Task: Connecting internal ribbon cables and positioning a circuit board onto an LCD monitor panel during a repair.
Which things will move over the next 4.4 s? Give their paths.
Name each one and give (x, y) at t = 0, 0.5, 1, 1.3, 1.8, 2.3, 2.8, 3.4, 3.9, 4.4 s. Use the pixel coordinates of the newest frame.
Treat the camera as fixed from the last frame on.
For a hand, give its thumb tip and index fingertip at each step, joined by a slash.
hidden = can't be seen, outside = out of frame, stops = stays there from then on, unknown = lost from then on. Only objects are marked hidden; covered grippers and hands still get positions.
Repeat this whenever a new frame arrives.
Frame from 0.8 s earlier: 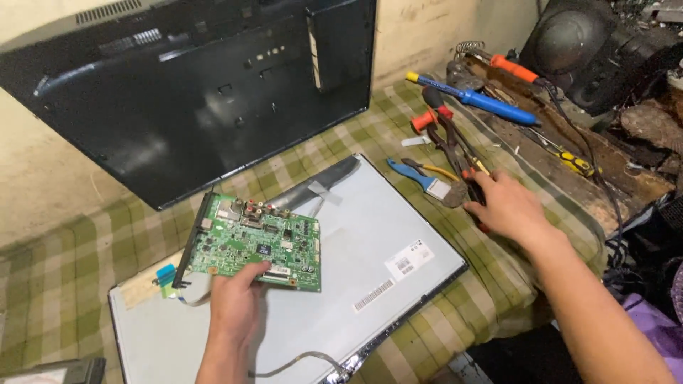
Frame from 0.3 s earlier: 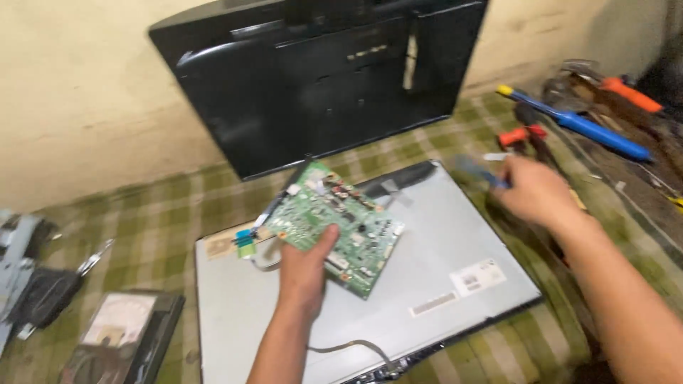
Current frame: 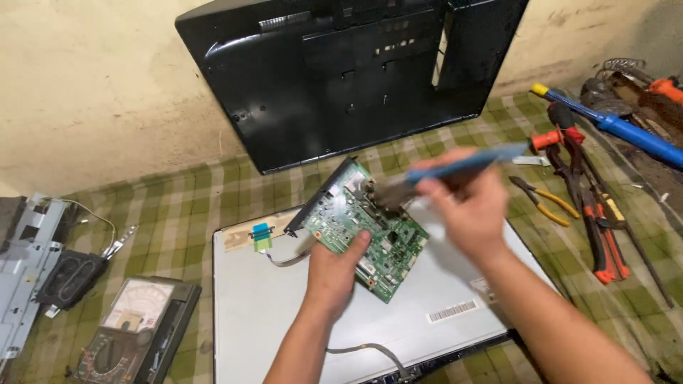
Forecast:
green circuit board: (363, 229) (359, 226) (361, 230) (356, 223) (359, 233) (360, 230) (366, 234) (362, 226) (369, 249) (371, 252)
blue-handled paintbrush: (438, 174) (492, 153) (536, 167) stops
red and black hand tool: (601, 237) (601, 237) hidden hidden hidden hidden (600, 257) (448, 160) (401, 196) (397, 200)
orange solder spool: (545, 140) (545, 140) (545, 140) (544, 139) (525, 138) (519, 137) stops
left hand: (368, 232)/(354, 221) (365, 228)/(358, 219) (359, 232)/(348, 217) (357, 228)/(352, 223) (368, 245)/(369, 281) (368, 250)/(371, 276) (372, 243)/(376, 268) (365, 243)/(360, 224) (334, 223)/(310, 234) (331, 219)/(324, 220)
right hand: (420, 183)/(440, 160) (484, 162)/(475, 157) (580, 144)/(584, 128) (559, 165)/(551, 161) (536, 163)/(533, 150) (571, 169)/(567, 162) (567, 212)/(597, 217) (439, 172)/(450, 142) (409, 204)/(407, 195) (402, 208)/(400, 199)

